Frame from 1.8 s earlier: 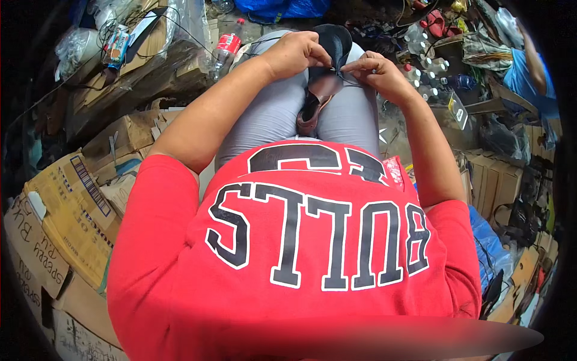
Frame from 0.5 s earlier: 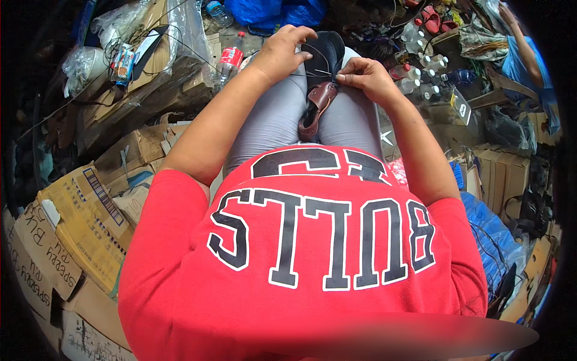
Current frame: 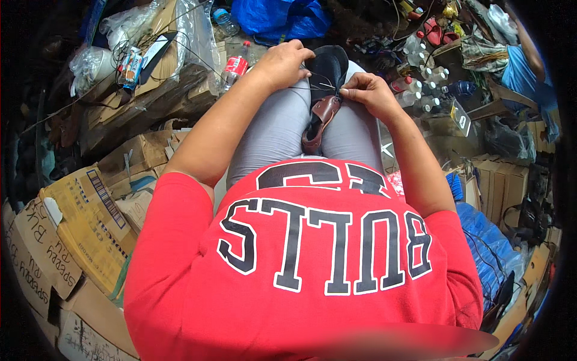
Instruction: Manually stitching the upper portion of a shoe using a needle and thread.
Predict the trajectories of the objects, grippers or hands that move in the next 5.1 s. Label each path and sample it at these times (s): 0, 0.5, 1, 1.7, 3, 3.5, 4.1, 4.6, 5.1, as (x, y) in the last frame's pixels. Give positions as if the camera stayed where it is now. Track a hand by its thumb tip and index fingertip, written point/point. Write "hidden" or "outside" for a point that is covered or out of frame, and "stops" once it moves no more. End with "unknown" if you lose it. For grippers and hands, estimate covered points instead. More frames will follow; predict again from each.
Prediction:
black thread: (305, 88) (288, 86) (258, 81) (357, 100) (295, 82) (301, 87) (289, 79) (298, 85) (298, 85)
left hand: (307, 67)/(309, 56) (319, 46)/(317, 40) (331, 88)/(329, 82) (321, 87)/(323, 85) (229, 93)/(227, 83) (263, 80)/(270, 58) (224, 70)/(220, 77) (291, 75)/(294, 44) (336, 84)/(337, 66)
right hand: (341, 93)/(345, 94) (342, 93)/(345, 94) (345, 96)/(349, 93) (378, 84)/(383, 82) (401, 114)/(399, 110) (403, 118)/(405, 101) (422, 110)/(426, 118) (403, 96)/(398, 86) (358, 91)/(353, 86)

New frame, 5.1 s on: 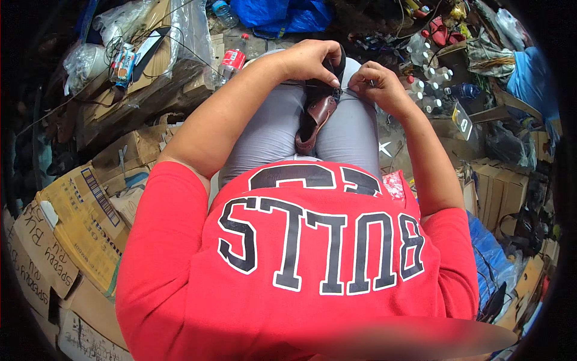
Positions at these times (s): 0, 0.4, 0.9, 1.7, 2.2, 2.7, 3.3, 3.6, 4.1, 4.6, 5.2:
brown and black leather shoe upper: (323, 97) (323, 96) (321, 97) (324, 96) (324, 96) (328, 81) (339, 92) (329, 94) (339, 80) (318, 93) (322, 93)
black thread: (292, 85) (292, 85) (313, 87) (351, 92) (280, 99) (255, 93) (255, 93) (255, 93) (255, 93) (294, 94) (340, 98)
steel sewing needle: (348, 88) (343, 92) hidden hidden hidden hidden hidden hidden hidden hidden (351, 104)
left hand: (335, 83)/(337, 64) (331, 88)/(336, 82) (328, 83)/(337, 67) (253, 26)/(259, 46) (198, 62)/(203, 71) (335, 124)/(324, 105) (312, 107)/(314, 100) (308, 125)/(309, 109) (334, 115)/(327, 110) (336, 75)/(340, 58) (352, 88)/(353, 70)
right hand: (358, 90)/(353, 85) (355, 97)/(349, 92) (350, 94)/(342, 91) (418, 70)/(413, 78) (419, 129)/(421, 116) (340, 71)/(348, 55) (356, 89)/(363, 96) (343, 84)/(349, 86) (348, 76)/(358, 77) (345, 102)/(346, 96) (367, 111)/(364, 110)

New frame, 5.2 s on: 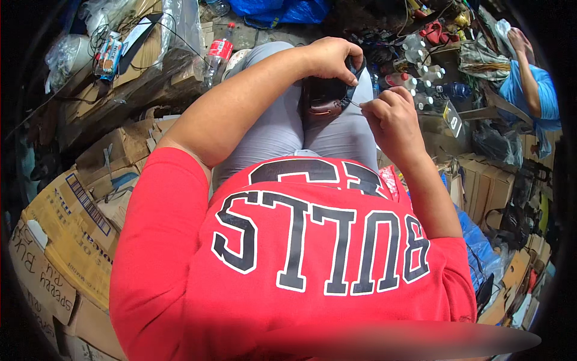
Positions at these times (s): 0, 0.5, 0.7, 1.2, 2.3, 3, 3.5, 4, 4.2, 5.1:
brown and black leather shoe upper: (325, 91) (329, 91) (327, 90) (328, 91) (334, 86) (332, 82) (335, 86) (335, 85) (335, 86) (339, 84)
black thread: (352, 102) (361, 106) (360, 105) (361, 105) (362, 103) (317, 84) (258, 53) (258, 53) (258, 54) (254, 76)
steel sewing needle: hidden hidden hidden hidden hidden (315, 89) (338, 85) (336, 84) (336, 85) (352, 85)
steel sewing needle: (355, 104) (357, 94) (356, 92) (352, 92) hidden (351, 94) (347, 89) (348, 89) (347, 89) (332, 80)
left hand: (354, 86)/(355, 68) (345, 82)/(354, 75) (343, 81)/(352, 75) (340, 88)/(356, 78) (319, 82)/(316, 77) (292, 83)/(304, 79) (318, 80)/(331, 78) (316, 79)/(328, 77) (317, 80)/(328, 79) (330, 87)/(330, 79)
right hand: (370, 112)/(368, 111) (376, 102)/(370, 97) (375, 100)/(368, 95) (368, 101)/(358, 93) (343, 78)/(354, 72) (358, 100)/(356, 93) (369, 101)/(353, 88) (374, 101)/(353, 88) (375, 102)/(353, 89) (348, 91)/(348, 85)

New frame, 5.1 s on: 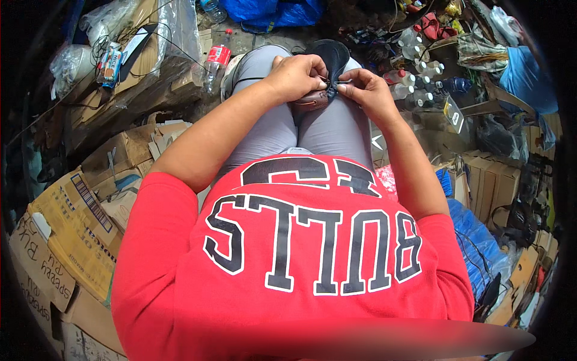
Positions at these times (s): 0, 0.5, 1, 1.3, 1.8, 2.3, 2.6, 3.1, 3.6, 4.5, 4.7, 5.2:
brown and black leather shoe upper: (328, 81) (323, 81) (333, 80) (330, 80) (337, 72) (337, 73) (326, 79) (319, 78) stops
black thread: (249, 79) (350, 86) (357, 88) (351, 87) (354, 123) (358, 114) (350, 104) (276, 70) (348, 104) (350, 96) (341, 94) (276, 73)
steel sewing needle: (343, 82) (354, 86) hidden hidden hidden hidden hidden hidden hidden hidden hidden hidden
left hand: (321, 85)/(321, 78) (311, 79)/(309, 74) (318, 77)/(320, 73) (317, 80)/(319, 77) (340, 96)/(321, 81) (336, 97)/(321, 79) (320, 80)/(320, 77) (220, 67)/(221, 65) (271, 78)/(271, 79) (297, 81)/(295, 78) (266, 71)/(254, 78) (180, 58)/(173, 44)
right hand: (339, 88)/(339, 82) (351, 91)/(355, 89) (389, 68)/(391, 67) (371, 93)/(361, 80) (358, 117)/(360, 107) (374, 83)/(375, 84) (364, 86)/(366, 82) (393, 101)/(392, 102) (373, 89)/(365, 89) (364, 106)/(367, 103) (368, 106)/(372, 109) (422, 116)/(419, 107)

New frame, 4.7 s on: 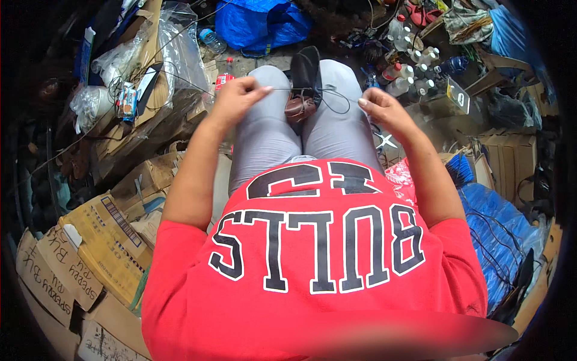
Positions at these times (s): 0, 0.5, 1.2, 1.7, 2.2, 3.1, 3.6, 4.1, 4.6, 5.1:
brown and black leather shoe upper: (304, 87) (304, 87) (306, 93) (310, 95) (307, 94) (314, 83) (321, 80) (323, 86) (314, 97) (313, 95)
black thread: (334, 97) (271, 90) (273, 94) (273, 94) (271, 88) (267, 78) (250, 114) (250, 114) (290, 105) (336, 96)
left hand: (262, 90)/(253, 99) (186, 90)/(179, 79) (319, 87)/(317, 79) (316, 91)/(325, 87) (315, 84)/(324, 66) (227, 55)/(225, 74) (317, 116)/(311, 97) (319, 120)/(309, 110) (334, 81)/(333, 61) (325, 83)/(333, 73)
right hand: (361, 103)/(367, 105) (422, 102)/(418, 95) (341, 87)/(335, 84) (341, 101)/(333, 93) (329, 91)/(326, 89) (392, 69)/(390, 90) (331, 75)/(324, 51) (327, 78)/(340, 78) (332, 98)/(345, 100) (349, 96)/(347, 94)

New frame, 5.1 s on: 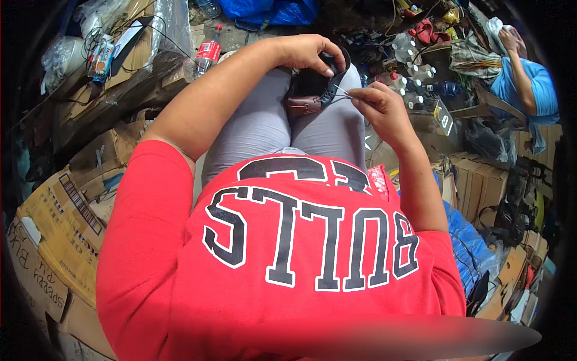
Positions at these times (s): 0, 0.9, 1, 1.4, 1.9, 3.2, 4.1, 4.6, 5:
black thread: (343, 97) hidden hidden hidden (306, 76) (255, 45) (241, 82) (341, 91) (238, 83)
steel sewing needle: (342, 89) (341, 89) (340, 89) (338, 89) (327, 86) (337, 91) hidden hidden hidden
left hand: (331, 79)/(341, 71) (326, 82)/(344, 75) (326, 84)/(345, 76) (326, 85)/(346, 76) (291, 67)/(312, 60) (304, 83)/(312, 83) (314, 89)/(317, 80) (303, 80)/(297, 74) (313, 86)/(307, 83)
right hand: (355, 100)/(353, 97) (354, 95)/(344, 88) (355, 95)/(344, 88) (348, 98)/(342, 90) (345, 107)/(336, 92) (359, 98)/(337, 87) (338, 96)/(335, 82) (360, 84)/(362, 83) (334, 88)/(337, 83)

